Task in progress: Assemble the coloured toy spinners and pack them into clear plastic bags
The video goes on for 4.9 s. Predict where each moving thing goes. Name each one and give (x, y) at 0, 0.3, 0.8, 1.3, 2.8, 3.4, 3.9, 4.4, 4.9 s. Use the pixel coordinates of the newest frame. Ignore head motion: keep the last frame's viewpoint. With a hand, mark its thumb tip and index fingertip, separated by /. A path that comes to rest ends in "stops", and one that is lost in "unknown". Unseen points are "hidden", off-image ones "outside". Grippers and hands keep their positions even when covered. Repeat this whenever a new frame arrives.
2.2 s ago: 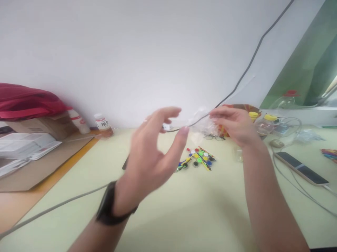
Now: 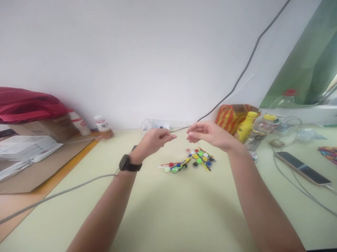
clear plastic bag: (178, 136) (171, 139) (172, 149) (174, 160) (161, 141) (161, 141) (167, 142) (169, 144) (171, 145)
red toy spinner: (171, 165) (171, 165) hidden hidden (171, 165) (177, 144) (186, 128) (176, 142) (172, 147)
left hand: (176, 137)/(168, 144) (179, 138)/(177, 144) (178, 164)/(185, 147) (179, 172)/(187, 161) (160, 149)/(164, 134) (161, 146)/(166, 135) (168, 148)/(174, 138) (172, 151)/(179, 138) (176, 153)/(182, 140)
right hand: (189, 136)/(187, 135) (186, 148)/(176, 142) (196, 186)/(171, 161) (199, 192)/(171, 160) (171, 162)/(169, 162) (177, 148)/(171, 145) (191, 120)/(192, 120) (180, 136)/(181, 137) (178, 141)/(177, 136)

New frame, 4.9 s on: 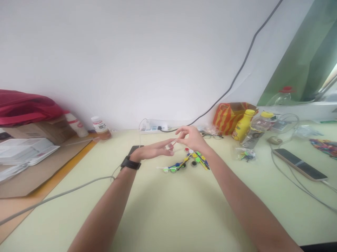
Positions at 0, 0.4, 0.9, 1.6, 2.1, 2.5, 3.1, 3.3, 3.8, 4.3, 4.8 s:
clear plastic bag: (170, 145) (170, 145) (165, 145) (161, 143) (159, 144) (163, 145) (166, 148) (166, 148) (169, 152) (158, 156) (158, 154)
red toy spinner: (171, 147) (171, 148) hidden hidden hidden hidden hidden hidden (171, 159) (160, 164) (160, 161)
white toy spinner: (165, 169) (165, 169) (165, 169) (169, 164) (175, 147) (184, 128) (171, 143) (170, 146) (169, 155) (158, 159) (155, 158)
green toy spinner: (173, 169) (173, 169) (173, 169) (173, 169) (174, 157) (174, 155) (174, 155) (174, 155) (175, 153) (176, 151) (176, 149)
blue toy spinner: (177, 165) (177, 165) (177, 165) (177, 165) (178, 154) stops
left hand: (175, 153)/(181, 140) (174, 153)/(180, 140) (165, 151)/(169, 139) (161, 148)/(165, 138) (158, 146)/(164, 138) (163, 147)/(170, 139) (170, 150)/(177, 141) (170, 150)/(177, 141) (165, 138)/(179, 148) (156, 152)/(161, 151) (158, 150)/(160, 153)
right hand: (176, 140)/(176, 136) (175, 142)/(176, 139) (185, 149)/(183, 151) (177, 161)/(174, 163) (176, 146)/(174, 147) (193, 125)/(193, 122) (178, 139)/(177, 140) (177, 138)/(178, 143) (178, 139)/(174, 140) (172, 156)/(172, 153) (175, 146)/(175, 144)

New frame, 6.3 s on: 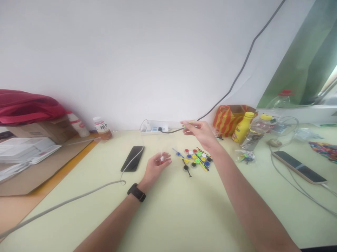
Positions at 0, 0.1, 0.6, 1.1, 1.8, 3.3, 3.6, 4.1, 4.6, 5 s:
green toy spinner: (186, 127) (183, 128) (172, 141) (167, 161) (165, 163) (167, 164) (166, 164) (164, 161) (162, 161) (165, 163)
blue toy spinner: (179, 154) (179, 154) (179, 154) (179, 154) (177, 151) (176, 145) (174, 152) (170, 159) (169, 158) (172, 160)
yellow toy spinner: (186, 161) (186, 161) (186, 161) (186, 161) (186, 161) (186, 161) (186, 161) (186, 161) (183, 154) (186, 128)
left hand: (171, 161)/(168, 155) (172, 161)/(169, 155) (174, 164)/(170, 158) (175, 163)/(172, 157) (174, 166)/(171, 156) (176, 167)/(171, 159) (175, 166)/(171, 158) (174, 165)/(169, 155) (173, 163)/(167, 153) (175, 168)/(170, 156)
right hand: (183, 123)/(182, 126) (183, 123)/(182, 130) (173, 137)/(171, 136) (172, 137)/(172, 139) (176, 152)/(177, 153) (177, 143)/(171, 139) (176, 145)/(171, 141) (187, 153)/(184, 153) (182, 152)/(178, 151) (186, 122)/(187, 122)

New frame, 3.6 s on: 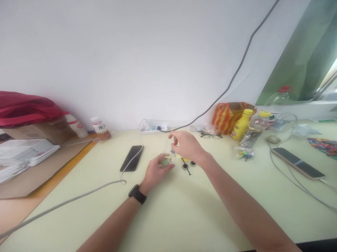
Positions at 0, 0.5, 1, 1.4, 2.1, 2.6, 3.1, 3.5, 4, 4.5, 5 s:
blue toy spinner: (173, 150) (169, 158) (168, 157) (171, 159) (174, 161) (173, 160) (172, 159) (170, 157) (169, 157) (170, 157) (171, 159)
yellow toy spinner: (186, 160) (186, 160) (182, 153) (184, 126) (167, 150) (166, 158) (165, 158) (164, 159) (164, 157) (164, 159) (167, 160)
black toy spinner: (185, 166) (185, 166) (185, 166) (185, 166) (185, 166) (185, 166) (185, 166) (185, 166) (184, 166) (185, 141) (174, 143)
right hand: (175, 144)/(169, 139) (186, 152)/(183, 152) (181, 151)/(177, 150) (184, 120)/(186, 120) (168, 140)/(165, 139) (167, 145)/(167, 152) (171, 135)/(172, 140) (182, 162)/(179, 157) (190, 172)/(189, 167) (191, 142)/(189, 145) (181, 139)/(180, 145)

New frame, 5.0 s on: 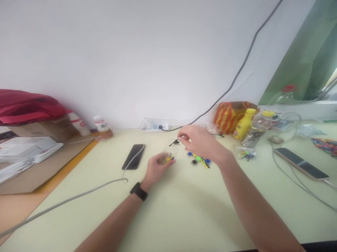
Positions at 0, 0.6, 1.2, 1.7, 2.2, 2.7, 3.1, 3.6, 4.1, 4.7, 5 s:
clear plastic bag: (168, 154) (168, 156) (166, 156) (169, 151) (175, 156) (179, 168) (181, 172) (181, 172) (181, 170) (181, 174) (182, 174)
red toy spinner: hidden hidden hidden hidden hidden (179, 176) (180, 182) (181, 180) (181, 179) (181, 185) (182, 186)
green toy spinner: hidden hidden hidden hidden hidden (174, 175) (175, 178) (175, 177) (175, 178) (175, 184) (177, 185)
blue toy spinner: (172, 158) hidden hidden hidden (180, 165) (186, 175) (188, 181) (189, 180) (189, 177) (190, 182) (190, 182)
yellow toy spinner: (168, 159) (168, 160) hidden hidden (173, 166) (176, 172) (179, 174) (180, 173) (180, 172) (180, 177) (181, 178)
black toy spinner: (176, 142) (170, 152) (166, 157) (169, 159) (173, 160) (178, 168) (177, 171) (178, 170) (177, 170) (177, 174) (178, 175)
left hand: (174, 161)/(172, 158) (175, 162)/(170, 162) (174, 161)/(172, 157) (173, 159)/(172, 158) (175, 158)/(176, 157) (175, 160)/(176, 160) (181, 162)/(181, 163) (180, 162)/(181, 162) (178, 161)/(179, 163) (175, 161)/(176, 160) (174, 160)/(175, 156)
right hand: (182, 138)/(182, 144) (179, 147)/(172, 149) (174, 152)/(170, 152) (174, 153)/(178, 154) (185, 140)/(185, 133) (184, 159)/(185, 163) (185, 161)/(186, 164) (185, 164)/(185, 166) (186, 161)/(188, 164) (187, 160)/(185, 160) (187, 159)/(183, 155)

